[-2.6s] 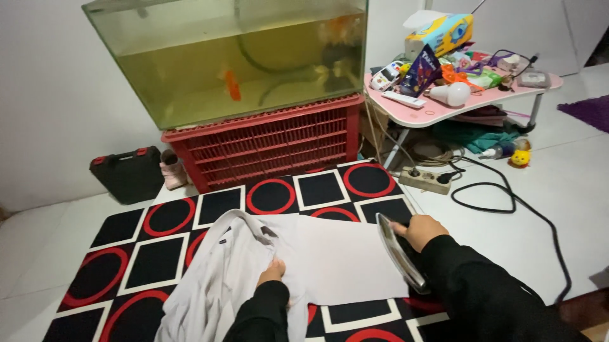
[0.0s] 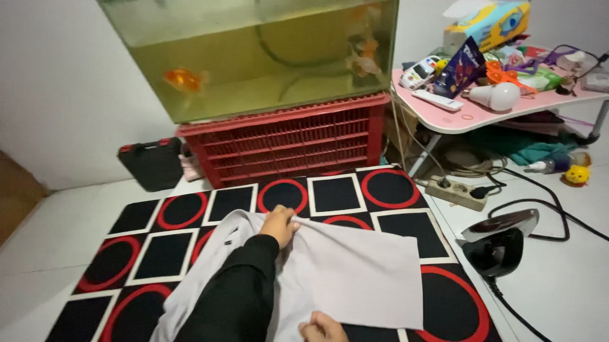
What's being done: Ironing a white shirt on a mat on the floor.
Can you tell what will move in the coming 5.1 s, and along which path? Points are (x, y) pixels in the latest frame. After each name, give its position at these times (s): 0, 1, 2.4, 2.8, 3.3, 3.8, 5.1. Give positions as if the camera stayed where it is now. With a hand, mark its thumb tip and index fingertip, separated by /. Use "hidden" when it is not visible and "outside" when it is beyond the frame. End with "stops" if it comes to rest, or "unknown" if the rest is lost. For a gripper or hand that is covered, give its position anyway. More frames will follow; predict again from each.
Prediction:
white shirt: (304, 280) outside (304, 282) (302, 284) (302, 295) (309, 312) (282, 317)
left hand: (297, 225)/(293, 217) (68, 153)/(75, 149) (198, 304)/(173, 299) (189, 300)/(191, 302) (174, 335)/(182, 311) outside outside
right hand: (303, 324)/(307, 327) outside (406, 292)/(429, 286) (420, 287)/(427, 290) (446, 317)/(438, 308) outside outside

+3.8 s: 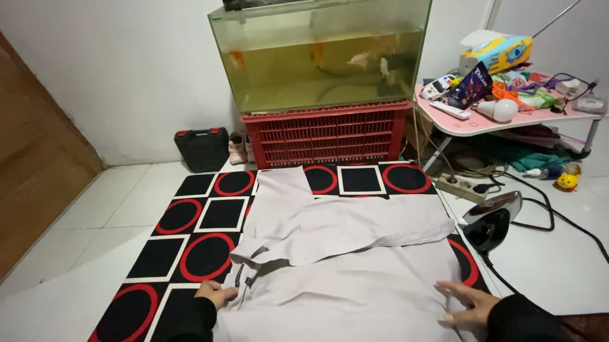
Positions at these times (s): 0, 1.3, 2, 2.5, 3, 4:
white shirt: (338, 261) (320, 256) (324, 253) (325, 249) (327, 256) (337, 249)
left hand: (234, 297)/(231, 298) (234, 269)/(243, 275) (225, 263)/(227, 260) (231, 276)/(212, 255) (222, 288)/(198, 267) (221, 277)/(210, 283)
right hand: (449, 315)/(443, 291) (375, 322)/(369, 312) (391, 287)/(394, 290) (400, 291)/(402, 267) (415, 300)/(421, 293) (460, 288)/(468, 256)

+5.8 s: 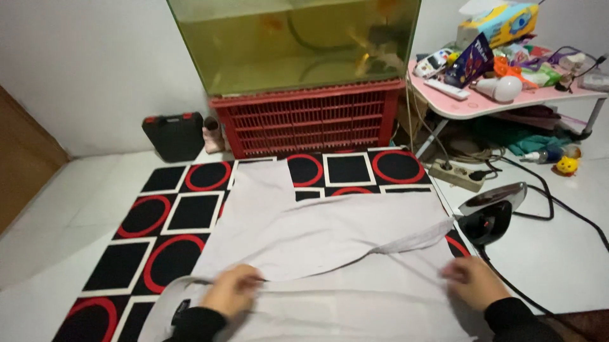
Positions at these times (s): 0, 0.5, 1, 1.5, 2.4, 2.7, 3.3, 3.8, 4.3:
white shirt: (324, 264) (325, 269) (324, 259) (324, 256) (317, 247) (313, 239) (318, 244) (313, 247) (314, 248)
left hand: (246, 294)/(254, 280) (282, 320)/(289, 323) (280, 297)/(287, 282) (241, 281)/(249, 276) (260, 284)/(262, 280) (262, 279)/(261, 272) (223, 233)/(205, 230) (217, 223)/(213, 219) (206, 240)/(196, 240)
right hand: (450, 291)/(447, 280) outside/(413, 338) (410, 273)/(409, 264) (437, 247)/(435, 241) (437, 241)/(430, 235) (411, 203)/(408, 199) (408, 209)/(417, 201) (408, 205)/(415, 200) (417, 220)/(428, 192)

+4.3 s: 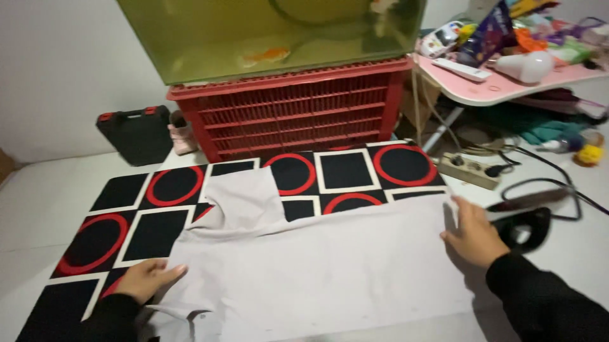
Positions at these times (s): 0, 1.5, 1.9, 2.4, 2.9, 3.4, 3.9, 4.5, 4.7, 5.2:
white shirt: (319, 276) (327, 287) (330, 290) (331, 289) (333, 304) (327, 303) (323, 303) (325, 268) (325, 268) (333, 261)
left hand: (182, 271)/(171, 270) (150, 319)/(135, 276) (160, 324)/(168, 315) (182, 337)/(187, 329) outside/(223, 341) (194, 333)/(196, 326) outside (240, 318)/(238, 317) (302, 258)/(305, 245) (306, 219)/(302, 221)
right hand: (443, 234)/(454, 199) (489, 286)/(498, 293) (491, 286)/(498, 285) (481, 294)/(499, 289) (471, 339)/(454, 314) (477, 296)/(478, 294) (482, 321)/(491, 315) (459, 284)/(459, 284) (397, 233)/(391, 235) (412, 207)/(399, 203)

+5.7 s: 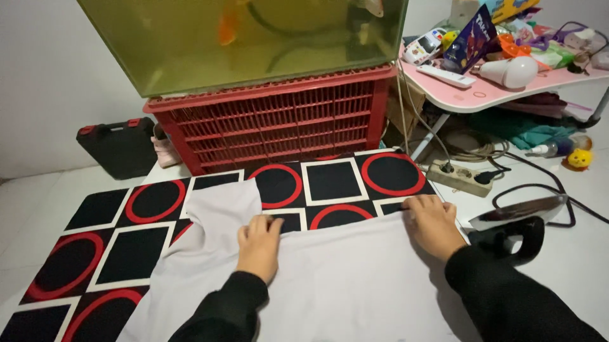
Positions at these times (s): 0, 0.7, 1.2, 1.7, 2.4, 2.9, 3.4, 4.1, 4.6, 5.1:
white shirt: (319, 287) (300, 287) (300, 287) (300, 289) (300, 289) (299, 283) (270, 282) (290, 268) (309, 279) (304, 284)
left hand: (269, 242)/(280, 220) outside/(321, 341) outside (315, 293)/(312, 268) (285, 286)/(281, 255) (156, 284)/(148, 282) (148, 305)/(143, 315) (142, 302)/(131, 316) (129, 308)/(128, 298) (206, 306)/(195, 280)
right hand: (409, 218)/(405, 208) outside (445, 337)/(436, 325) (387, 272)/(390, 258) (358, 266)/(360, 236) (247, 287)/(240, 261) (152, 269)/(138, 260) (163, 319)/(151, 299) (243, 299)/(241, 281) (325, 329)/(314, 298)

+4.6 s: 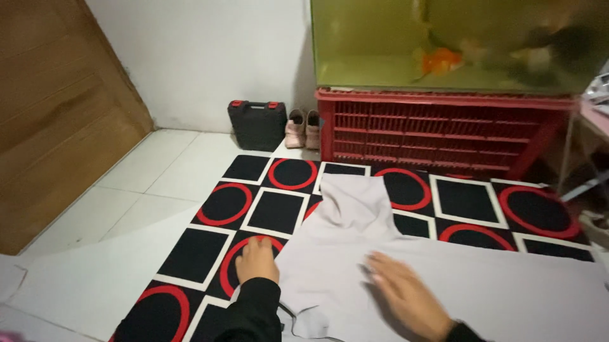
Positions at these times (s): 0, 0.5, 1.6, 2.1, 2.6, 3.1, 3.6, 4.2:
white shirt: (414, 290) (394, 292) stops
left hand: (269, 256)/(269, 249) (326, 278)/(319, 253) (399, 316)/(397, 288) (390, 325)/(384, 291) (380, 329)/(372, 296) (376, 336)/(372, 293) (376, 329)/(367, 294) (380, 334)/(369, 288)
right hand: (381, 282)/(373, 267) (452, 341)/(450, 307) outside outside outside outside/(551, 331) outside/(571, 340) outside

